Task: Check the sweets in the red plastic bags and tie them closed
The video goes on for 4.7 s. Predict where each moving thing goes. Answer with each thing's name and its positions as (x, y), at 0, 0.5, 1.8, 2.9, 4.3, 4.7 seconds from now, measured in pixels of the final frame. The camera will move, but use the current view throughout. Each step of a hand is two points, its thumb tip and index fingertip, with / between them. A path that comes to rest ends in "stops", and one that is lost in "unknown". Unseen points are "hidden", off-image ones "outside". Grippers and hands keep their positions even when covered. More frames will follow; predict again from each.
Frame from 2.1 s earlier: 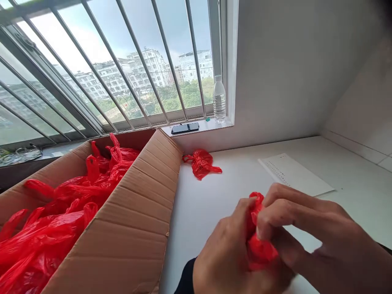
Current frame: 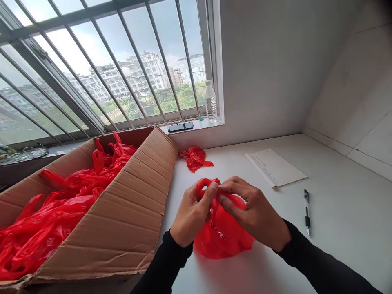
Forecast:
red plastic bag of sweets: (222, 227) (226, 224) (222, 227) (229, 218) hidden hidden
left hand: (219, 181)/(216, 195) (219, 179)/(213, 195) (202, 201)/(207, 188) (231, 231)/(222, 220) (123, 148)/(119, 145) (157, 142)/(155, 137)
right hand: (220, 198)/(213, 192) (223, 189)/(216, 175) (217, 189)/(209, 192) unknown

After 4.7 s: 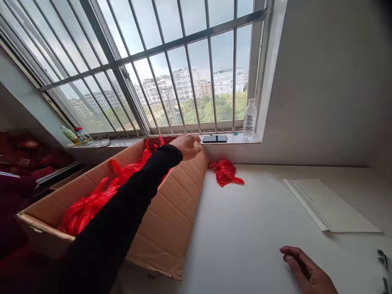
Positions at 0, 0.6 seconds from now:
left hand: (203, 150)/(201, 144) (232, 187)/(228, 182)

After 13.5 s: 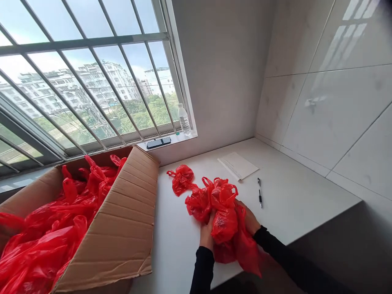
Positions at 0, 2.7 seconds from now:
bunch of red plastic bags: (222, 217) (217, 165)
right hand: (231, 204)/(226, 204) (256, 179)/(254, 173)

